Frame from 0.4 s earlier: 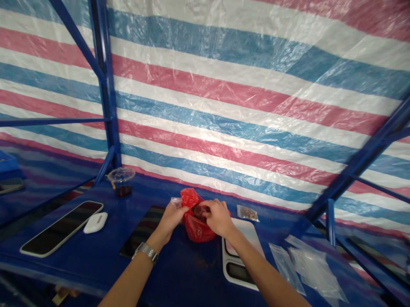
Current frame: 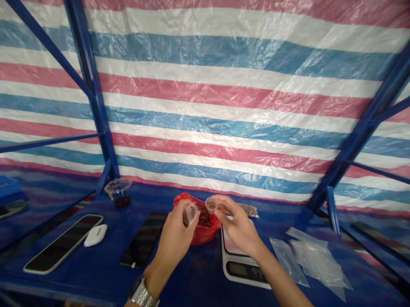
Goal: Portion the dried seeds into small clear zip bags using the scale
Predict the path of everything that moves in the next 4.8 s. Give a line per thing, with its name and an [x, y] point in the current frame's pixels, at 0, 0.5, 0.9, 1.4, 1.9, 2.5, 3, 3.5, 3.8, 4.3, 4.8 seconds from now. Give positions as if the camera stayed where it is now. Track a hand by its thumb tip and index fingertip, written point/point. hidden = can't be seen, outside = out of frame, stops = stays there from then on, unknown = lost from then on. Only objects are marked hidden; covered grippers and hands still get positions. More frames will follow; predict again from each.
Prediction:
small clear zip bag: [190, 214] [206, 214] [185, 218] [183, 220] [181, 211] [197, 211] [194, 209] [208, 215] [223, 221] [245, 248] [254, 232]
small clear scoop cup: [211, 205] [210, 206] [204, 216] [203, 219] [203, 210] [203, 203] [207, 198] [207, 205] [208, 210] [208, 219] [208, 219]
left hand: [198, 212]/[195, 208] [217, 211]/[214, 207] [192, 216]/[183, 219] [195, 227]/[193, 224] [191, 213]/[185, 212] [204, 211]/[203, 210] [202, 206]/[200, 210] [219, 210]/[218, 209] [234, 220]/[232, 216] [254, 235]/[250, 228] [250, 224]/[249, 222]
right hand: [214, 210]/[210, 201] [221, 217]/[199, 205] [211, 219]/[200, 213] [208, 224]/[198, 219] [209, 212]/[200, 207] [209, 205]/[198, 202] [211, 205]/[206, 196] [217, 205]/[207, 206] [228, 221]/[218, 213] [247, 225]/[241, 215] [254, 216]/[248, 206]

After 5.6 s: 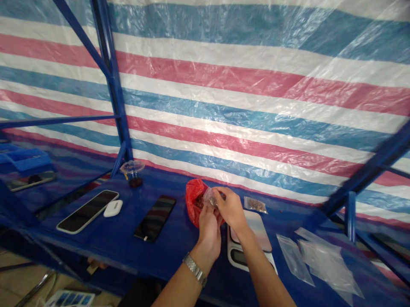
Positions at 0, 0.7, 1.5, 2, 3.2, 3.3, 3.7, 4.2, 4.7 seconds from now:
small clear zip bag: [210, 199] [221, 201] [252, 224] [254, 223] [251, 220] [249, 219] [218, 194] [209, 191] [220, 195]
left hand: [216, 204]/[217, 197] [218, 200]/[216, 190] [230, 217]/[235, 215] [226, 216]/[227, 210] [222, 216]/[226, 212] [218, 216]/[221, 211] [206, 217]/[210, 206] [202, 212]/[203, 208] [209, 203]/[206, 201]
right hand: [216, 190]/[211, 190] [227, 193]/[224, 189] [255, 206]/[249, 203] [276, 209]/[266, 208] [248, 226]/[248, 212] [249, 223]/[248, 214] [222, 197]/[217, 189] [213, 194]/[208, 193] [221, 198]/[219, 193]

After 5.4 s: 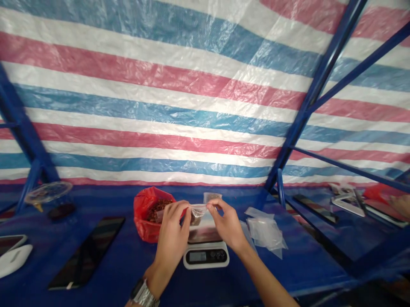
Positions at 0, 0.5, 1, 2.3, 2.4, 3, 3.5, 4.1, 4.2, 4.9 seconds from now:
small clear zip bag: [199, 214] [204, 214] [202, 218] [204, 220] [204, 220] [198, 214] [202, 219] [204, 222] [201, 224] [203, 227]
left hand: [190, 209]/[193, 206] [197, 208]/[198, 209] [187, 210]/[186, 209] [143, 218]/[149, 218] [142, 218]/[148, 219] [190, 219]/[189, 213] [198, 212]/[198, 211] [202, 213]/[202, 213] [200, 212]/[199, 213] [202, 216]/[203, 218]
right hand: [208, 204]/[206, 206] [211, 202]/[212, 194] [204, 219]/[202, 210] [220, 203]/[216, 203] [217, 207]/[213, 205] [200, 220]/[199, 209] [211, 212]/[210, 211] [210, 212]/[208, 215] [207, 213]/[205, 216] [206, 212]/[205, 218]

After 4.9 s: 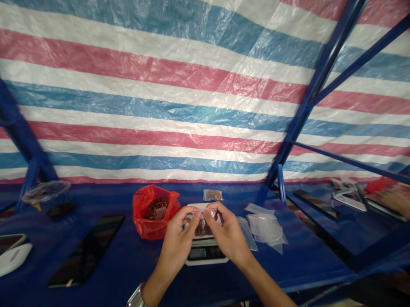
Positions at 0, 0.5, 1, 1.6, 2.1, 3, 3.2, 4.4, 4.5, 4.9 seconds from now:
small clear zip bag: [202, 224] [233, 187] [225, 197] stops
small clear zip bag: [247, 234] [247, 234] [247, 234] [211, 257] [176, 257] [122, 224] [122, 218] [131, 211] [133, 216] [138, 216]
red plastic bag of seeds: [155, 211] [155, 211] [155, 211] [155, 211] [155, 211] [155, 211] [155, 211] [157, 214] [158, 216] [159, 220]
left hand: [201, 213]/[202, 215] [194, 211]/[190, 196] [193, 213]/[191, 200] [217, 223]/[225, 221] [185, 233]/[191, 222] [135, 220]/[142, 216] [136, 214]/[130, 214] [138, 217]/[137, 208] [140, 223]/[137, 212] [145, 223]/[144, 212]
right hand: [204, 210]/[205, 215] [232, 183]/[232, 186] [242, 206]/[238, 203] [211, 230]/[206, 235] [187, 237]/[183, 233] [150, 219]/[143, 215] [162, 213]/[156, 215] [171, 208]/[164, 208] [170, 208]/[166, 209] [172, 216]/[159, 217]

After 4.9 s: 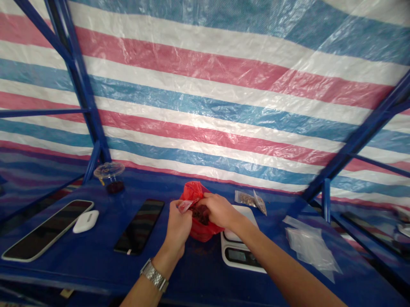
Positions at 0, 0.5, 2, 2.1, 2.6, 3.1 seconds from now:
small clear zip bag: [184, 206] [182, 204] [200, 211] [199, 212] [198, 209] [203, 205]
small clear scoop cup: [203, 211] [204, 212] [216, 206] [216, 207] [217, 206] [215, 203]
left hand: [187, 213]/[186, 202] [187, 210]/[187, 201] [203, 214]/[205, 194] [206, 216]/[206, 195] [207, 213]/[207, 196] [201, 211]/[207, 192]
right hand: [210, 212]/[197, 209] [206, 214]/[196, 210] [212, 212]/[208, 201] [212, 212]/[209, 201] [218, 212]/[209, 201] [212, 212]/[211, 197]

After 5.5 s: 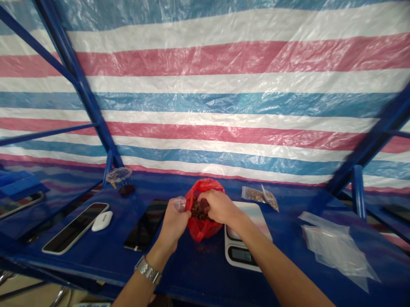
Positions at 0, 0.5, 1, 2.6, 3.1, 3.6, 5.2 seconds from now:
small clear zip bag: hidden [183, 208] [177, 204] [186, 215] [178, 206] [176, 207] [175, 204]

